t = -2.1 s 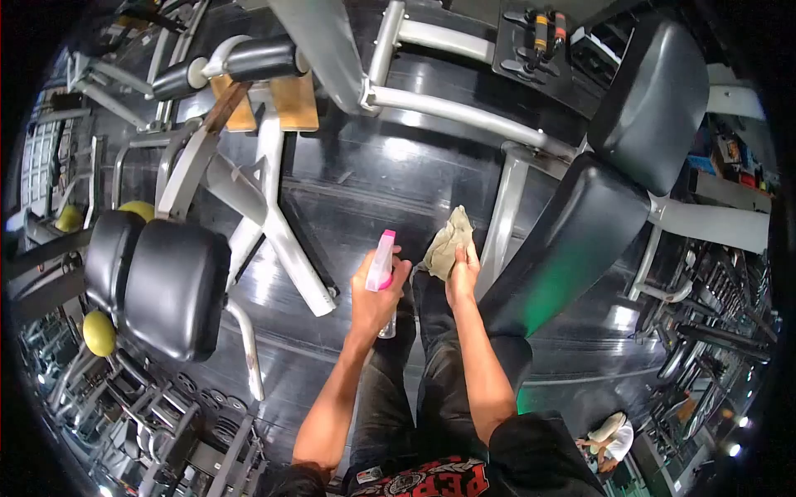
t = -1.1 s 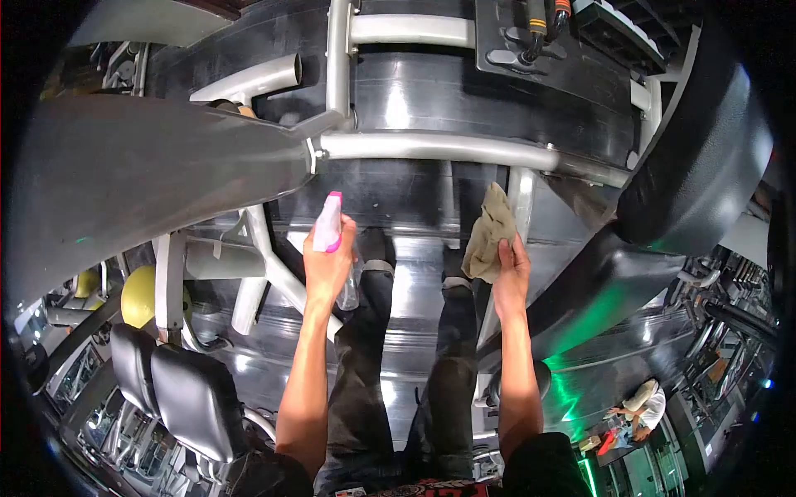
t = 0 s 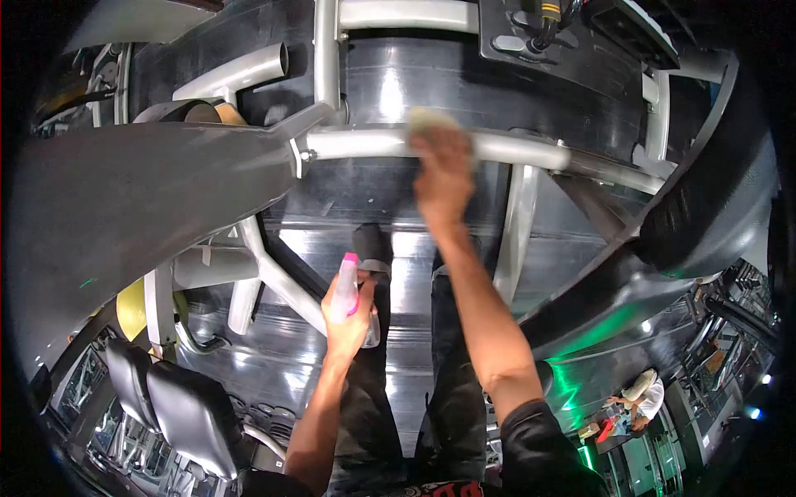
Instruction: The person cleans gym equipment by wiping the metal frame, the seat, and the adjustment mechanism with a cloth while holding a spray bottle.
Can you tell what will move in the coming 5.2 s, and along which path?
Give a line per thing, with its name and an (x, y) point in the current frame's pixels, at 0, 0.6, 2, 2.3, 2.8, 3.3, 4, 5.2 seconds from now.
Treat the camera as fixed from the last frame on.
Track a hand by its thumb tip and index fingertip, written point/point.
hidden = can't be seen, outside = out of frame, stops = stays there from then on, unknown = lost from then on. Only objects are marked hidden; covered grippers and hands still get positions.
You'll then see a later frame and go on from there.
clear spray bottle with pink nozzle: (348, 292) (353, 294) (357, 298) (375, 303) (372, 307) (367, 318) (353, 324) (325, 332)
beige cleaning cloth: (434, 125) (525, 138) (311, 122) (503, 123) (318, 125) (378, 123) (478, 129) (387, 167)
left hand: (369, 284)/(365, 274) (375, 283)/(373, 276) (379, 287)/(373, 278) (399, 297)/(395, 287) (394, 300)/(390, 289) (390, 311)/(387, 302) (375, 315)/(371, 303) (345, 322)/(340, 313)
right hand: (431, 165)/(419, 140) (531, 180)/(528, 147) (317, 124)/(317, 122) (500, 124)/(506, 123) (330, 126)/(323, 121) (522, 124)/(524, 124) (482, 175)/(480, 140) (402, 155)/(390, 151)

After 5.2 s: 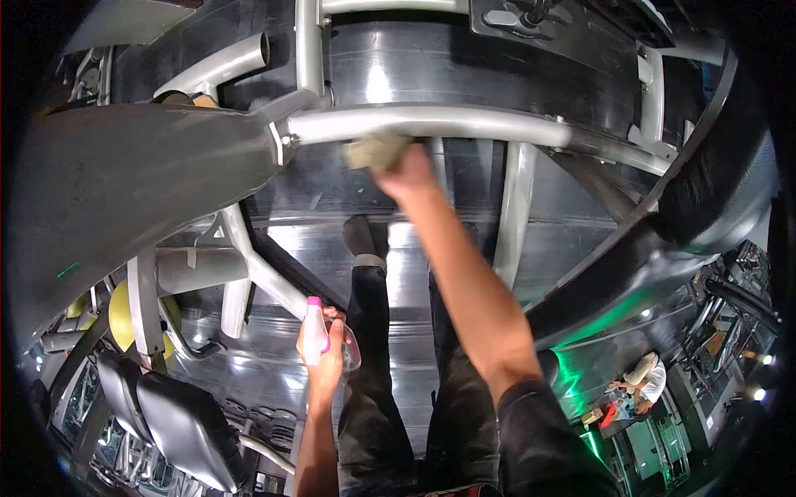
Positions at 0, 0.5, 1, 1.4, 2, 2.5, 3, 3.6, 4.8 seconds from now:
clear spray bottle with pink nozzle: (317, 333) (330, 332) (346, 334) (335, 332) (341, 337) (387, 346) (375, 343) (367, 344) (386, 366)
beige cleaning cloth: (377, 152) (367, 152) (522, 156) (304, 159) (538, 153) (311, 171) (503, 100) (362, 119) (508, 103)
left hand: (339, 321)/(332, 311) (351, 321)/(346, 311) (367, 322)/(363, 312) (356, 320)/(353, 311) (364, 327)/(359, 316) (407, 336)/(404, 327) (398, 333)/(394, 323) (390, 333)/(386, 326) (404, 354)/(402, 346)
right hand: (392, 138)/(379, 133) (386, 137)/(374, 131) (522, 138)/(518, 135) (330, 143)/(318, 138) (550, 147)/(537, 136) (335, 151)/(322, 146) (494, 136)/(506, 109) (386, 145)/(374, 128) (511, 126)/(507, 102)

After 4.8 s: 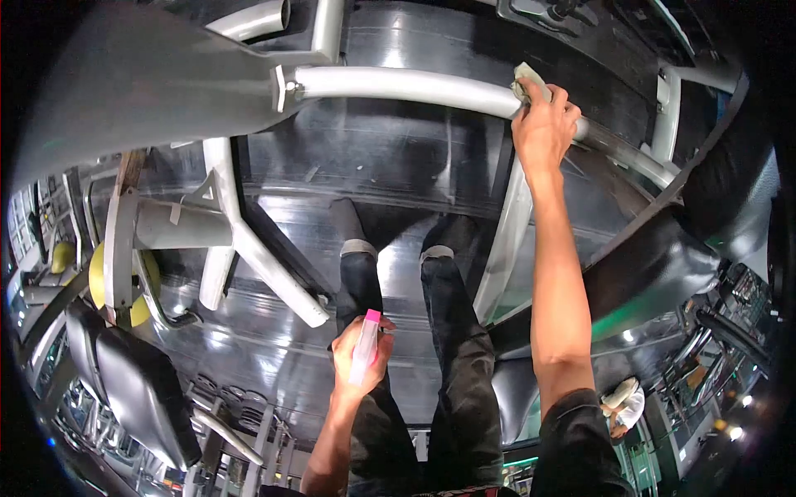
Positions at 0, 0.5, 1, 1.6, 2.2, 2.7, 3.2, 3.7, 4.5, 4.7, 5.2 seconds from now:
clear spray bottle with pink nozzle: (364, 348) (382, 385) (330, 469) outside hidden hidden hidden hidden hidden hidden hidden
beige cleaning cloth: (529, 83) (444, 178) (483, 356) outside (677, 490) hidden hidden hidden hidden hidden hidden
left hand: (387, 337)/(385, 327) (400, 377)/(400, 368) (354, 469)/(351, 460) outside unknown
right hand: (529, 107)/(527, 82) (451, 182)/(448, 152) (506, 367)/(489, 342) outside (678, 492)/(691, 475) unknown

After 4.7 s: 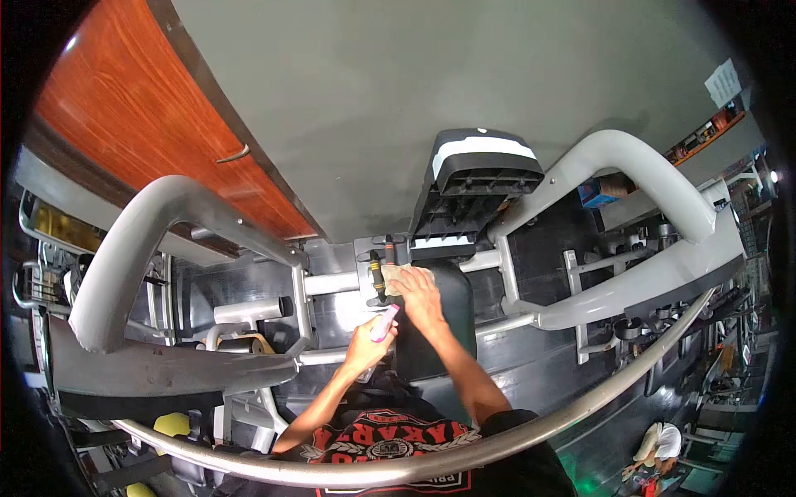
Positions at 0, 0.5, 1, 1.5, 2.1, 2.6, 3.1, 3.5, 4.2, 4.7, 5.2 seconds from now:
clear spray bottle with pink nozzle: (382, 326) (366, 327) (356, 326) (345, 328) (335, 332) (340, 332) (345, 335) stops
beige cleaning cloth: (393, 277) (399, 272) (474, 282) (394, 271) (403, 267) (392, 303) (474, 292) (381, 300) (435, 289) (445, 301) (422, 255)
left hand: (394, 330)/(394, 325) (379, 330)/(379, 325) (370, 329)/(369, 325) (358, 329)/(357, 323) (349, 333)/(349, 328) (354, 332)/(354, 327) (357, 338)/(357, 330) (362, 335)/(363, 330) stops
right hand: (408, 293)/(397, 283) (415, 284)/(405, 275) (473, 279)/(468, 270) (411, 273)/(397, 271) (416, 270)/(410, 267) (394, 315)/(387, 309) (479, 302)/(480, 289) (388, 315)/(380, 307) (436, 313)/(431, 300) (456, 317)/(443, 307) (439, 262)/(430, 253)

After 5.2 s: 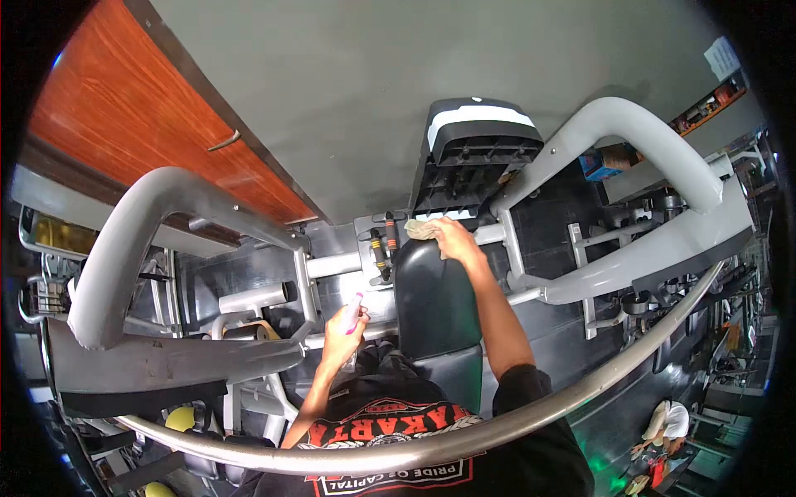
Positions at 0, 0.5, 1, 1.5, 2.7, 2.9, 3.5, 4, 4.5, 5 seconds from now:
clear spray bottle with pink nozzle: (351, 314) (360, 317) (350, 320) (349, 321) (329, 326) (337, 326) (328, 325) (345, 324) (364, 323) (401, 341)
beige cleaning cloth: (422, 229) (482, 315) (484, 345) (463, 237) (390, 256) (398, 253) (400, 320) (403, 291) (503, 283) (495, 304)
left hand: (364, 317)/(363, 311) (373, 321)/(371, 313) (365, 323)/(363, 317) (362, 324)/(360, 317) (343, 327)/(341, 320) (349, 327)/(347, 320) (341, 324)/(339, 319) (358, 326)/(356, 319) (375, 327)/(375, 322) (408, 345)/(408, 341)
right hand: (439, 235)/(429, 227) (485, 308)/(483, 299) (483, 328)/(483, 326) (466, 241)/(464, 230) (393, 266)/(394, 259) (386, 276)/(387, 265) (388, 342)/(387, 332) (423, 305)/(417, 295) (511, 288)/(512, 273) (503, 309)/(506, 296)

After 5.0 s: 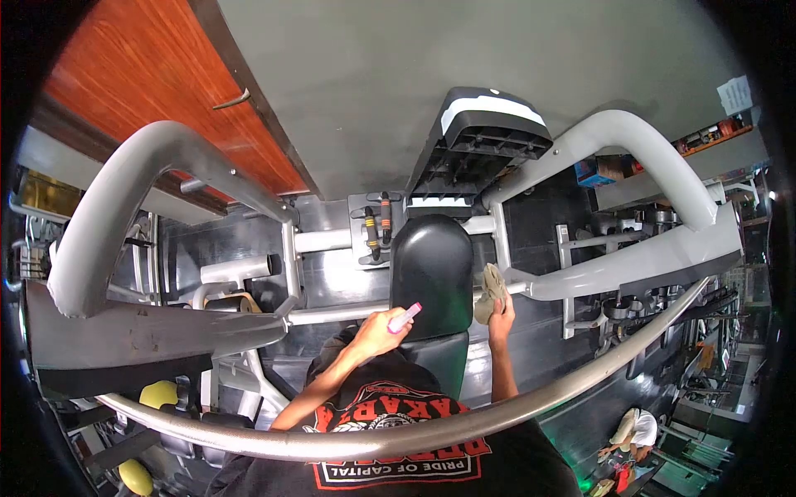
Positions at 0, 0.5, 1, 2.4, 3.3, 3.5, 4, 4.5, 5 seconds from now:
clear spray bottle with pink nozzle: (400, 321) (402, 335) (400, 337) (363, 316) (358, 322) (365, 325) (348, 353) (345, 401) (367, 409)
beige cleaning cloth: (490, 292) (492, 293) (490, 291) (415, 277) (456, 279) (397, 291) (478, 267) (445, 328) (462, 386)
left hand: (408, 325)/(407, 321) (406, 341)/(406, 337) (402, 342)/(405, 335) (377, 322)/(374, 314) (372, 323)/(370, 316) (378, 329)/(377, 321) (360, 358)/(359, 345) (359, 407)/(357, 398) (379, 416)/(376, 407)
right hand: (497, 298)/(501, 286) (498, 300)/(503, 287) (496, 299)/(501, 286) (429, 297)/(415, 288) (458, 296)/(454, 283) (408, 307)/(400, 302) (476, 284)/(478, 271) (451, 338)/(461, 323) (475, 390)/(473, 376)

